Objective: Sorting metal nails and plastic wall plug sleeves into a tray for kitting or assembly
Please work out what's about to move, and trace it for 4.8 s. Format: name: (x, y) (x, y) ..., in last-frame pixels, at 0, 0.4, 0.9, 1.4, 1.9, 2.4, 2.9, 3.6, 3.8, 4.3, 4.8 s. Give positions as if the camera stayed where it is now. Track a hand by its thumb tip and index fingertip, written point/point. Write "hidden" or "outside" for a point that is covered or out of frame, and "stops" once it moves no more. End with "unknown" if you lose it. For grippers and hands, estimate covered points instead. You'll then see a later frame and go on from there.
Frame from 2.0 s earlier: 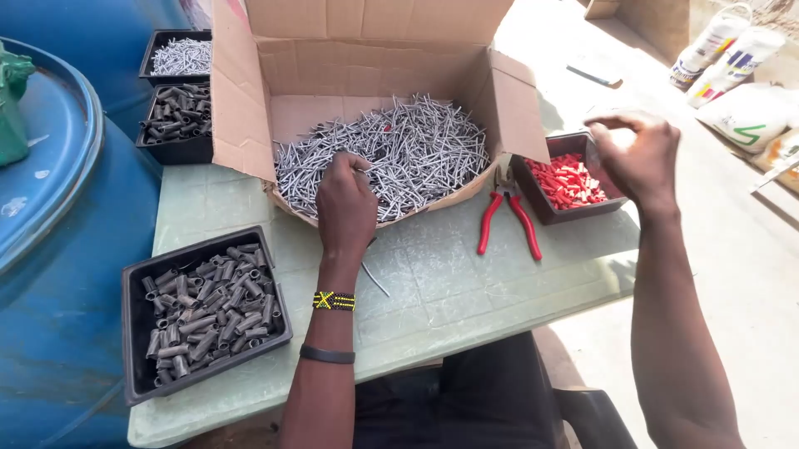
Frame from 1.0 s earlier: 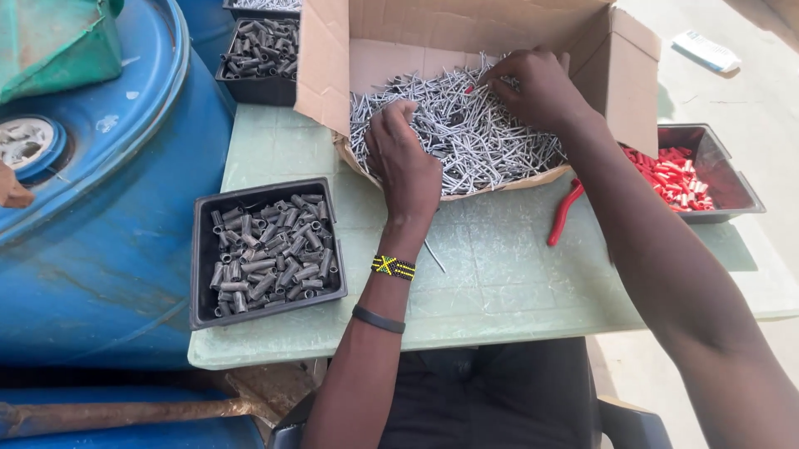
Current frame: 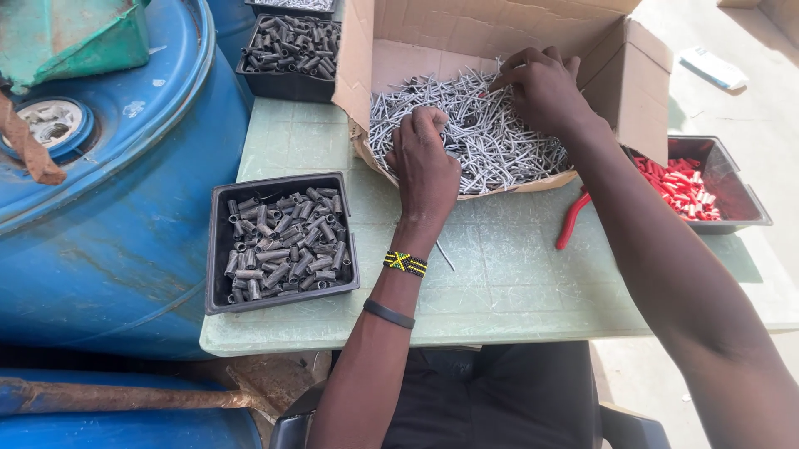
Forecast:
small red plastic sleeve: (484, 94) hidden hidden hidden (480, 101) (549, 79) hidden hidden hidden hidden hidden
dark grey plastic sleeve: hidden hidden hidden hidden hidden hidden hidden hidden (408, 91) (427, 96) (434, 89)
left hand: (432, 161)/(444, 126) (433, 162)/(445, 129) (441, 162)/(447, 130) (443, 159)/(448, 130) (438, 154)/(449, 130) (443, 164)/(454, 136) (443, 161)/(459, 139) (449, 163)/(461, 160) (448, 157)/(457, 157) (453, 164)/(462, 162) (449, 165)/(457, 146)
right hand: (525, 88)/(487, 92) (527, 96)/(481, 84) (504, 97)/(481, 98) (488, 91)/(486, 112) (479, 102)/(478, 96) (551, 75)/(557, 72) (798, 99)/(794, 78) (408, 72)/(399, 78) (405, 90)/(409, 92) (430, 108)/(425, 97) (436, 102)/(429, 82)

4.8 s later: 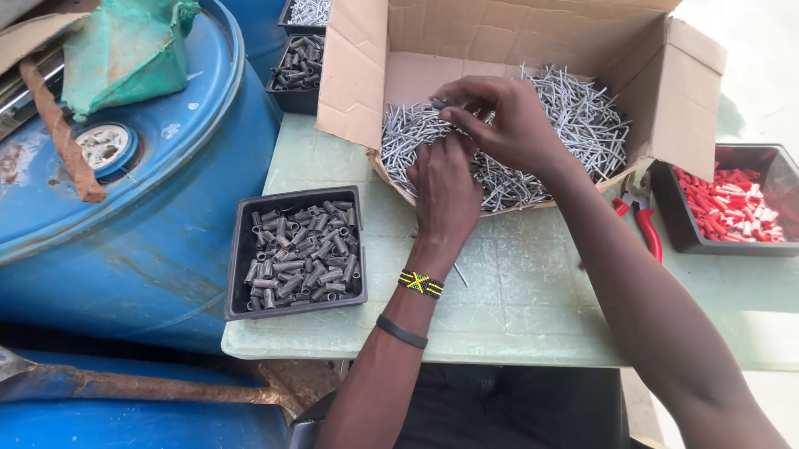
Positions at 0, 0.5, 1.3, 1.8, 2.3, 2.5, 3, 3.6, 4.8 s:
dark grey plastic sleeve: (439, 104) (456, 135) (378, 195) (328, 193) hidden hidden hidden hidden hidden
left hand: (461, 177)/(468, 158) (454, 146)/(455, 132) (465, 167)/(458, 147) (459, 151)/(460, 138) (447, 171)/(452, 126) (442, 169)/(451, 118) (447, 143)/(466, 139) (452, 155)/(474, 164) (467, 157)/(467, 156)
right hand: (442, 116)/(434, 96) (463, 130)/(460, 130) (380, 206)/(376, 192) (337, 191)/(322, 193) (503, 139)/(494, 134) (505, 141)/(490, 141) (508, 148)/(498, 149) (511, 147)/(504, 153) (518, 144)/(506, 166)

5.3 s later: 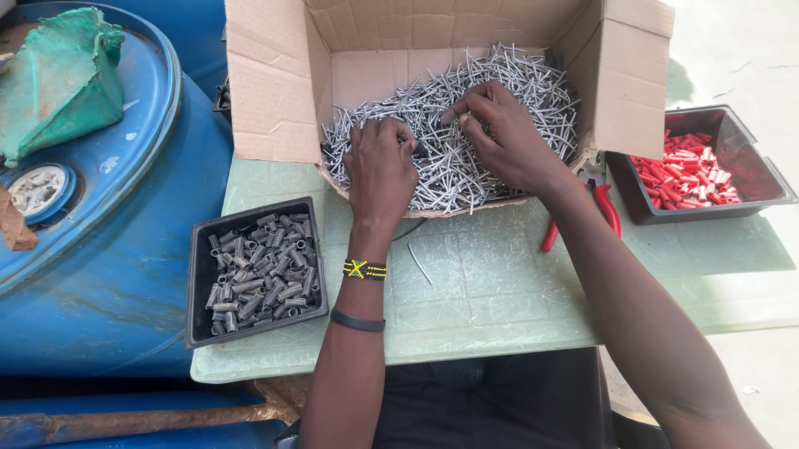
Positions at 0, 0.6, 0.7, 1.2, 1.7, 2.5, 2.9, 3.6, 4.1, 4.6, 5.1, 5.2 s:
dark grey plastic sleeve: (418, 150) (419, 145) (414, 140) (412, 141) (413, 118) (322, 224) hidden hidden hidden hidden hidden hidden
left hand: (410, 142)/(409, 142) (414, 129)/(415, 132) (424, 134)/(410, 143) (420, 136)/(411, 135) (394, 111)/(395, 108) (402, 163)/(417, 167) (430, 176)/(430, 173) (418, 162)/(405, 160) (406, 162)/(417, 163) (406, 163)/(409, 163) (415, 161)/(415, 160) (422, 170)/(418, 161)
right hand: (466, 116)/(445, 119) (435, 152)/(431, 153) (437, 152)/(435, 154) (438, 151)/(436, 146) (436, 147)/(432, 133) (331, 223)/(324, 208) (242, 230)/(227, 223) (425, 150)/(417, 144) (422, 164)/(423, 166) (417, 173)/(426, 172) (422, 187)/(427, 174) (421, 191)/(431, 176)

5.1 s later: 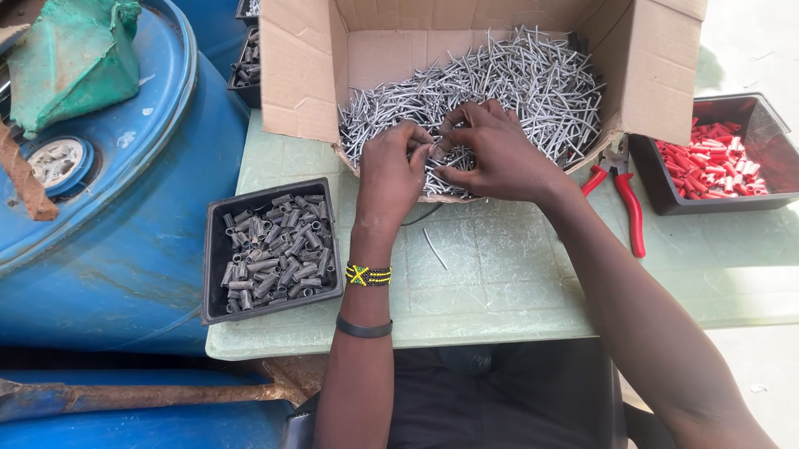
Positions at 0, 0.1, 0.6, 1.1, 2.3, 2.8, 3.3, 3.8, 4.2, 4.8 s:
dark grey plastic sleeve: (438, 150) (438, 150) (446, 143) (468, 101) (464, 94) (476, 93) (418, 112) hidden hidden hidden
left hand: (431, 144)/(431, 143) (439, 154)/(434, 144) (411, 146)/(430, 138) (410, 169)/(435, 136) (440, 132)/(435, 137) (409, 116)/(384, 95) (429, 129)/(405, 114) (425, 126)/(409, 122) (406, 129)/(391, 117) (400, 124)/(398, 114)
right hand: (438, 171)/(443, 158) (437, 175)/(447, 160) (440, 170)/(449, 157) (466, 100)/(475, 96) (465, 104)/(471, 91) (471, 98)/(479, 86) (413, 115)/(417, 92) (249, 202)/(219, 186) (379, 108)/(354, 101) (428, 161)/(416, 136)

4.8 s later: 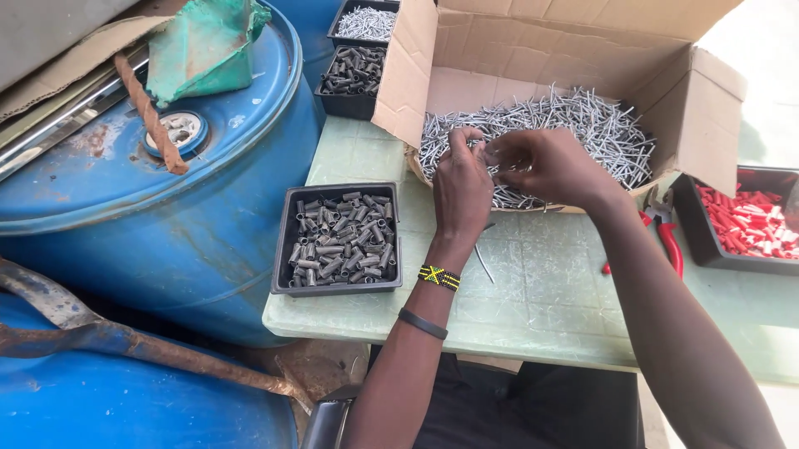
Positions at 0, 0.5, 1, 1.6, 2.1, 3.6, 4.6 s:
dark grey plastic sleeve: (481, 148) (486, 159) (496, 137) hidden hidden hidden hidden
left hand: (478, 146)/(479, 137) (471, 157)/(474, 143) (472, 159)/(476, 144) (475, 166)/(480, 158) (482, 164)/(486, 157) (505, 172)/(511, 163) (485, 175)/(501, 184)
right hand: (499, 181)/(491, 158) (496, 186)/(487, 163) (495, 146)/(492, 125) (320, 204)/(306, 171) (527, 135)/(520, 131) (534, 189)/(522, 173) (516, 203)/(511, 186)

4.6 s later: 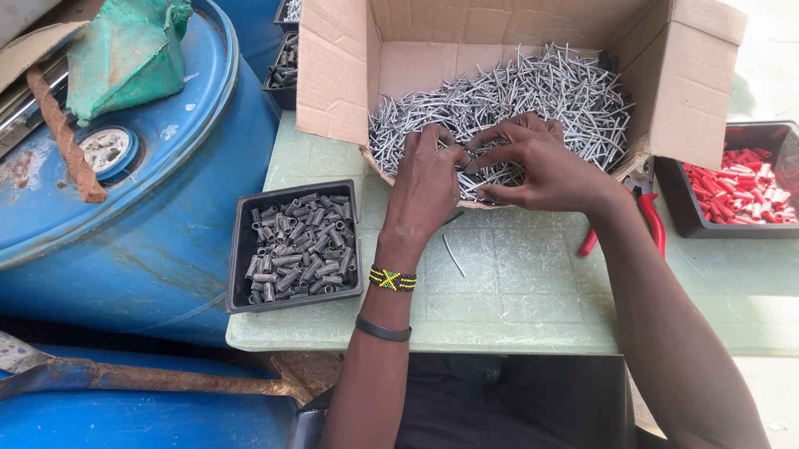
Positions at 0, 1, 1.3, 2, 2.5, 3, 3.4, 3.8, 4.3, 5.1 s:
dark grey plastic sleeve: hidden hidden hidden hidden (466, 151) (448, 141) (451, 142) (444, 140) (467, 141) (326, 195)
thin silver nail: hidden hidden hidden hidden hidden (515, 128) (533, 106) hidden hidden hidden
left hand: (444, 165)/(463, 173) (483, 154)/(464, 170) (484, 150)/(465, 167) (492, 192)/(473, 185) (483, 159)/(473, 147) (455, 142)/(461, 128) (458, 153)/(464, 136) (461, 151)/(451, 131) (471, 145)/(453, 134) (490, 164)/(465, 142)
right hand: (474, 195)/(469, 176) (497, 160)/(485, 156) (498, 158)/(480, 154) (497, 158)/(482, 142) (480, 158)/(483, 170) (512, 122)/(518, 122) (518, 108)/(531, 111) (514, 110)/(520, 86) (470, 153)/(463, 134) (330, 202)/(323, 189)

